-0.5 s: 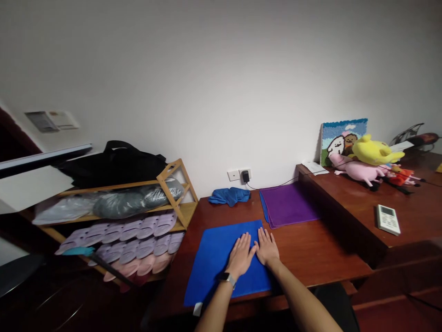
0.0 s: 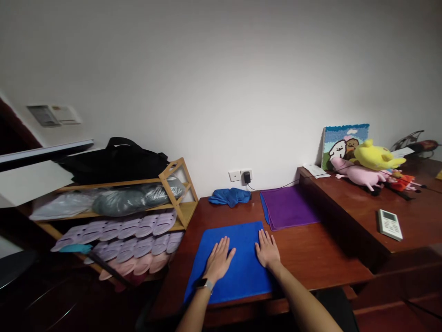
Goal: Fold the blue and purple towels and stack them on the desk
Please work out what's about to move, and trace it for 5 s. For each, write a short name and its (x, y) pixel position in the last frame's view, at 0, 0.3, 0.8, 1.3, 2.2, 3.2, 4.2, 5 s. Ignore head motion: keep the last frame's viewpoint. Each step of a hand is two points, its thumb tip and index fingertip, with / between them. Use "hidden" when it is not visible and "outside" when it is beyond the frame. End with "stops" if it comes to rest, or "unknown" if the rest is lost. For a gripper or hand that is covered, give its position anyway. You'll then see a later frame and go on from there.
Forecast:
left hand: (234, 250)/(229, 238) (217, 252)/(210, 240) (217, 252)/(210, 240) (216, 252)/(210, 240) (240, 236)/(235, 226) (217, 238)/(210, 231) (217, 238)/(211, 230) (219, 239)/(214, 228)

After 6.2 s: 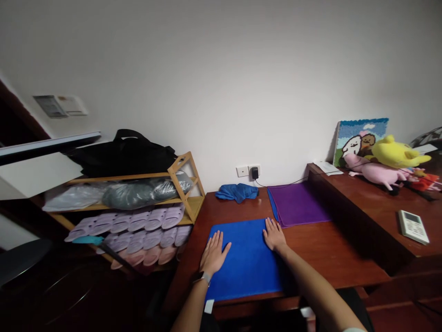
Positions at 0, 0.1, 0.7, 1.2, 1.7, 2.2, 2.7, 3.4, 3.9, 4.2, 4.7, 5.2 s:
left hand: (230, 244)/(222, 232) (230, 244)/(223, 232) (229, 243)/(222, 231) (253, 245)/(249, 231) (230, 256)/(224, 240) (227, 257)/(220, 242) (227, 257)/(221, 242) (213, 255)/(206, 243) (269, 265)/(268, 246) (231, 264)/(224, 248) (224, 265)/(216, 250) (244, 264)/(237, 247)
right hand: (264, 229)/(267, 219) (264, 230)/(267, 220) (266, 243)/(269, 230) (266, 242)/(268, 230) (266, 242)/(269, 230) (267, 245)/(270, 232) (268, 255)/(271, 241) unknown

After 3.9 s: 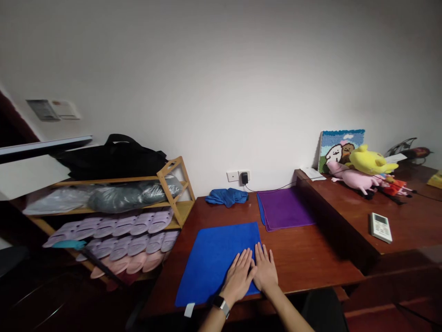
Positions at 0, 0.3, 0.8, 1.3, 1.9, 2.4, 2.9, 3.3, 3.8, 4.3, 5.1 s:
left hand: (251, 269)/(252, 250) (215, 269)/(210, 254) (208, 271)/(201, 255) (228, 269)/(222, 252) (215, 270)/(210, 254) (206, 271)/(199, 256) (205, 270)/(199, 256) (252, 250)/(250, 237) (210, 251)/(205, 240) (208, 252)/(202, 241) (249, 237)/(246, 228)
right hand: (252, 260)/(254, 246) (252, 258)/(256, 245) (253, 269)/(257, 254) (252, 272)/(256, 256) (252, 272)/(256, 256) (252, 255)/(256, 242) (250, 247)/(254, 235) (251, 250)/(252, 237) (251, 247)/(254, 236) (250, 234)/(254, 225) (250, 235)/(253, 226)

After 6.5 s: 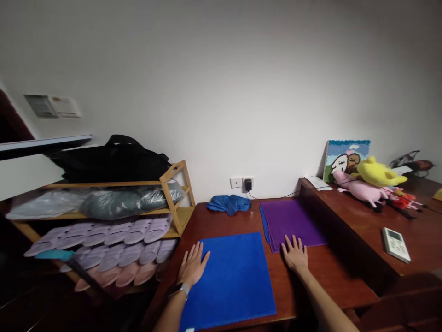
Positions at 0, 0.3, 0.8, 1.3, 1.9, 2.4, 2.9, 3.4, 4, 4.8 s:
folded royal blue towel: (229, 277) (229, 277) (229, 277) (219, 291) outside (313, 267) (304, 234) (301, 246) (299, 246) (289, 219)
stack of folded purple and blue towels: (292, 223) (298, 242) (304, 255) (347, 303) (347, 303) (347, 303) (347, 303) (347, 303) (317, 289) (288, 244)
left hand: (208, 253)/(201, 243) (200, 254)/(194, 243) (194, 266)/(194, 260) outside/(189, 323) (166, 307)/(171, 294) (257, 226)/(257, 224) (278, 252)/(282, 252) (277, 277)/(282, 278) (210, 268)/(213, 264) (182, 273)/(180, 265)
right hand: (283, 245)/(287, 236) (287, 271)/(291, 256) (281, 299)/(279, 279) (266, 319)/(255, 316) (318, 296)/(305, 282) (353, 219)/(345, 215) (344, 242)/(337, 237) (343, 268)/(338, 264) (293, 274)/(294, 260) (283, 237)/(287, 227)

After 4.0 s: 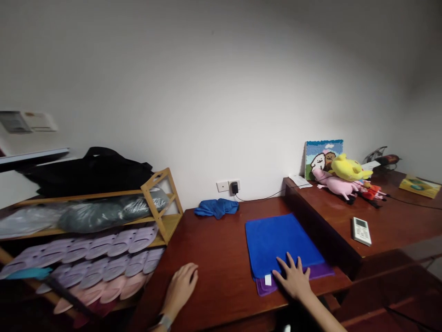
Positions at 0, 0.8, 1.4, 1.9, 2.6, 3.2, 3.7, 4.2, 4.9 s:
folded royal blue towel: (281, 243) (273, 219) (274, 215) stops
stack of folded purple and blue towels: (285, 279) (269, 242) (271, 237) (282, 234) stops
lighter blue towel: (218, 207) (218, 207) (218, 207) (218, 207) (214, 211) (212, 220) (204, 287) (233, 325) (248, 318)
left hand: (195, 273)/(199, 269) (168, 281)/(166, 273) (167, 282)/(166, 274) (166, 282)/(166, 275) (165, 284)/(165, 276) (164, 284)/(165, 276) (176, 285)/(184, 270) (226, 302)/(235, 297) (224, 253)/(222, 251)
right hand: (275, 272)/(278, 257) (269, 237)/(273, 227) (269, 231)/(273, 222) (264, 219)/(269, 221) (222, 230)/(221, 224) (210, 261)/(210, 250) (245, 325)/(237, 307) (291, 320)/(285, 321) (298, 301)/(295, 303)

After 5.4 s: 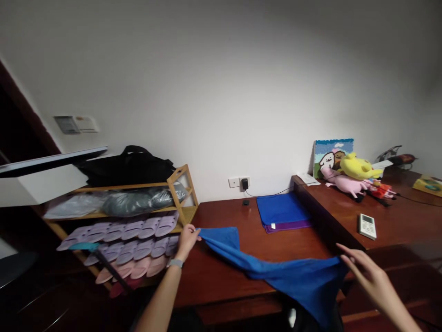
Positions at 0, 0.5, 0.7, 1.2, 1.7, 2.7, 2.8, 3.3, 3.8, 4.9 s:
lighter blue towel: (276, 274) (253, 273) (260, 271) (244, 288) (248, 313) (207, 321) (207, 321) (228, 271) (261, 281) (245, 262)
left hand: (201, 228)/(198, 229) (174, 239)/(174, 237) (172, 242)/(173, 236) (220, 236)/(227, 238) (220, 250)/(228, 252) (143, 240)/(151, 234) (139, 239)/(147, 233) (136, 237)/(140, 232) (149, 254)/(152, 249) (173, 303)/(185, 297)
right hand: (343, 261)/(337, 247) (360, 256)/(354, 245) (361, 256)/(357, 250) (268, 251)/(263, 239) (239, 285)/(243, 280) unknown

